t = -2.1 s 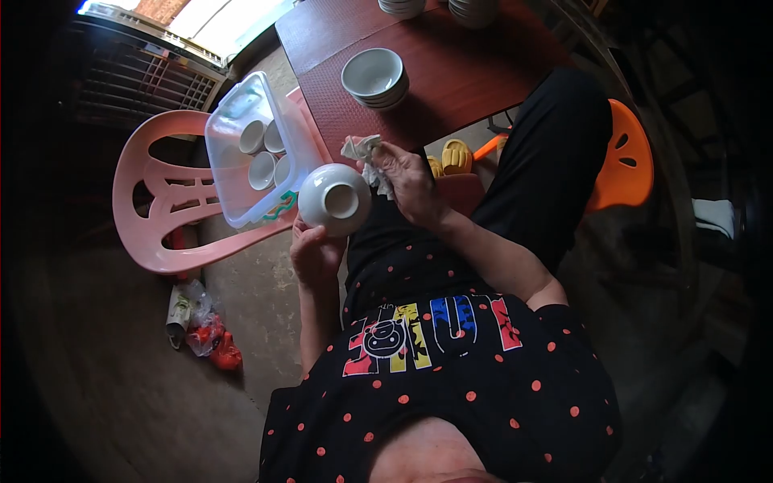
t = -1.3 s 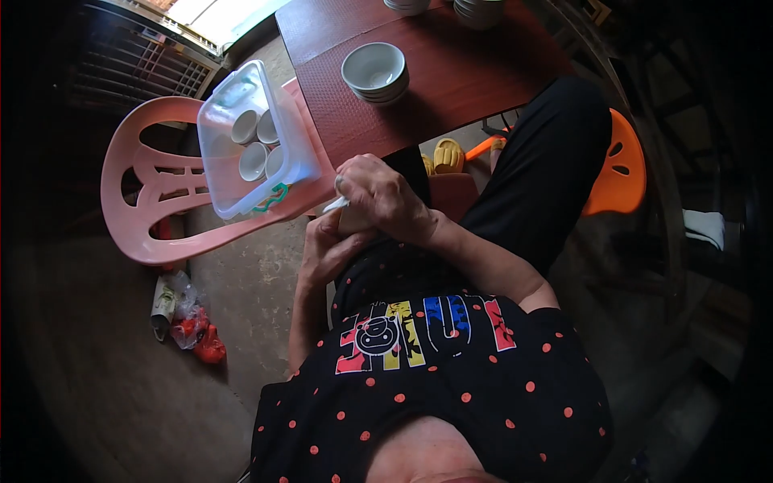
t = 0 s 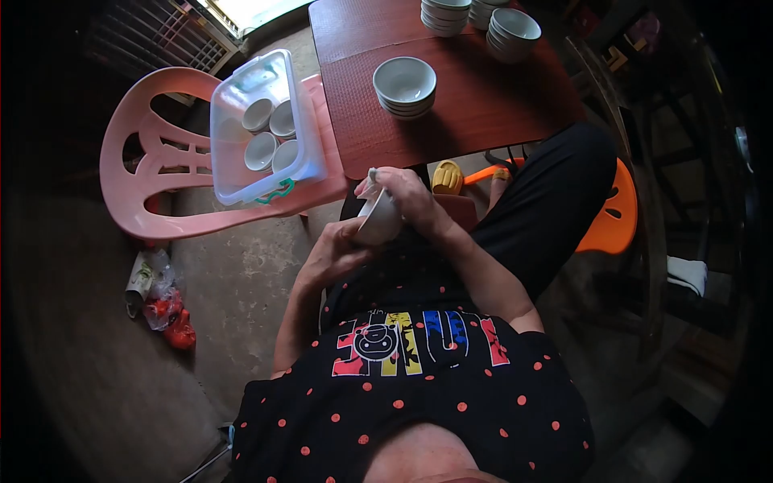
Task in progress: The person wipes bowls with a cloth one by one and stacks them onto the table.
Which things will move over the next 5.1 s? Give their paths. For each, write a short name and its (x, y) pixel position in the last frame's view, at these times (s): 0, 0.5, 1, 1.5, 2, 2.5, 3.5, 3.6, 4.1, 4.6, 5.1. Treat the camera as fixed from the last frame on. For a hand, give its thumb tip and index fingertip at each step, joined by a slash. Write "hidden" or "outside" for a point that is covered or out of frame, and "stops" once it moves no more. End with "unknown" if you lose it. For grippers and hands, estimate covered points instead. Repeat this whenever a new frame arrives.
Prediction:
white ceramic bowl: (380, 217) (384, 221) (361, 199) (368, 212) (385, 220) (379, 231) (369, 202) (358, 197) (374, 225) (387, 214) (384, 224)
white wiping cloth: (371, 182) (379, 190) (383, 176) (377, 175) (389, 188) (385, 182) (376, 169) (379, 177) (365, 181) (377, 187) (387, 192)
left hand: (377, 253)/(379, 235) (379, 257)/(382, 240) (370, 234)/(367, 209) (366, 250)/(369, 223) (380, 257)/(384, 236) (384, 254)/(384, 236) (375, 241)/(373, 203) (369, 232)/(364, 196) (382, 256)/(386, 225) (385, 254)/(386, 224) (391, 255)/(393, 236)
right hand: (373, 187)/(356, 191) (374, 191)/(354, 186) (377, 182)/(358, 164) (381, 171)/(354, 169) (377, 182)/(381, 194) (369, 207)/(372, 196) (387, 168)/(362, 166) (379, 182)/(368, 158) (365, 195)/(352, 174) (383, 172)/(400, 191) (387, 176)/(388, 200)

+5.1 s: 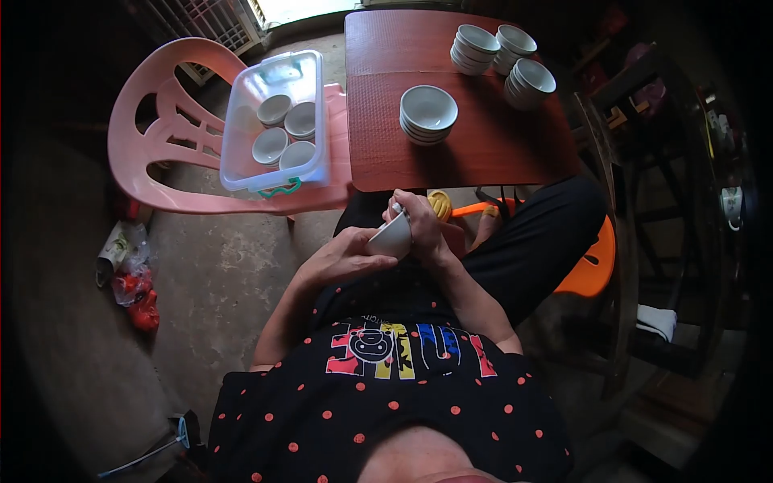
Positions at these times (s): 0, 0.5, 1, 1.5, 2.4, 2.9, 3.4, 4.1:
white ceramic bowl: (391, 237) (386, 228) (368, 215) (369, 216) (372, 219) (380, 231) (398, 241) (392, 251)
white wiping cloth: (397, 208) (387, 195) (398, 195) (394, 202) (385, 215) (398, 224) (405, 226) (393, 237)
left hand: (395, 266)/(397, 249) (390, 256)/(391, 241) (346, 226)/(366, 204) (390, 258)/(395, 228) (347, 220)/(372, 199) (384, 257)/(386, 244) (406, 262)/(406, 247) (389, 267)/(393, 250)
right hand: (401, 193)/(396, 216) (395, 192)/(371, 190) (404, 196)/(382, 181) (362, 246)/(353, 229) (390, 242)/(381, 220) (389, 212)/(378, 203) (400, 211)/(398, 207) (391, 215)/(391, 207)

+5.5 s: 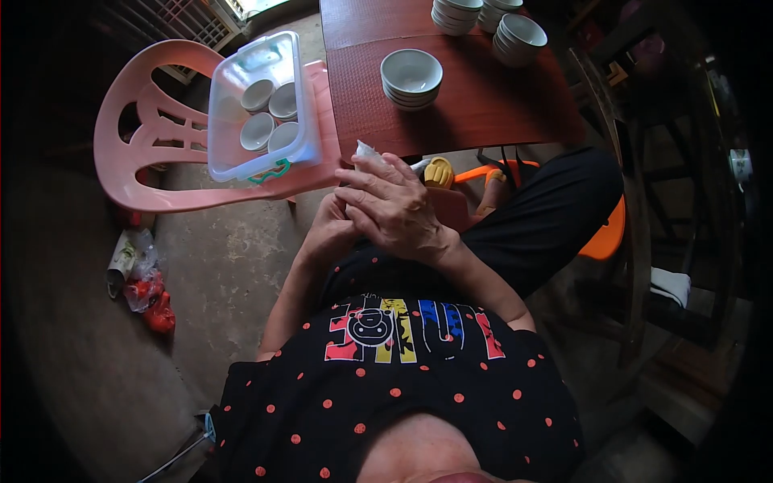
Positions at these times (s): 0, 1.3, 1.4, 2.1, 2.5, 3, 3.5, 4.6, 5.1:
white ceramic bowl: hidden (366, 197) (362, 196) (343, 189) (349, 183) (346, 185) (335, 177) (349, 180) (357, 195)
white wiping cloth: (372, 158) (365, 188) (358, 186) (355, 191) (356, 198) (348, 193) (335, 201) (356, 194) (365, 183)
left hand: (373, 222)/(378, 197) (321, 174)/(365, 171) (323, 173)/(363, 166) (317, 172)/(335, 157) (334, 187)/(340, 153) (323, 179)/(336, 154) (307, 176)/(321, 148) (323, 178)/(337, 156) (332, 177)/(354, 166)
right hand: (358, 204)/(347, 183) (363, 192)/(356, 178) (350, 212)/(352, 160) (356, 231)/(344, 208) (350, 230)/(335, 202) (343, 233)/(330, 189) (345, 229)/(329, 196) (355, 217)/(341, 201) (371, 196)/(356, 182)

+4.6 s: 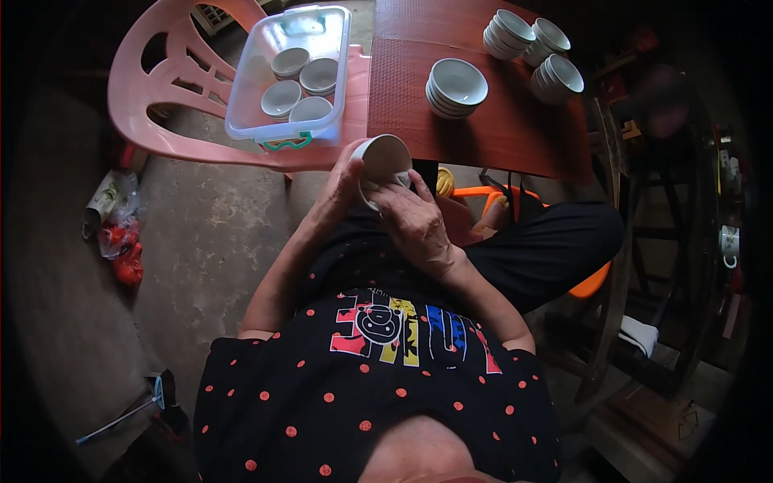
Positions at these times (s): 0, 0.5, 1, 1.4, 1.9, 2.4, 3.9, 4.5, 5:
white ceramic bowl: (382, 170) (385, 187) (384, 188) (384, 193) (386, 202) (395, 188) (393, 154) (416, 87) (457, 75)
white wiping cloth: (389, 186) (397, 177) (383, 183) (409, 171) (409, 190) (416, 190) (422, 162) (409, 183) (409, 196)
left hand: (361, 161)/(371, 143) (369, 162)/(386, 157) (370, 166)/(387, 164) (378, 182)/(389, 168) (394, 199)/(390, 175) (400, 217)/(396, 157) (376, 150)/(360, 143) (399, 90)/(382, 124) (442, 73)/(426, 82)
right hand: (381, 208)/(373, 189) (399, 191)/(387, 174) (388, 199)/(378, 179) (403, 185)/(403, 171) (403, 190)/(397, 188) (414, 175)/(391, 180) (414, 158)/(398, 155) (419, 181)/(394, 172) (404, 194)/(395, 189)

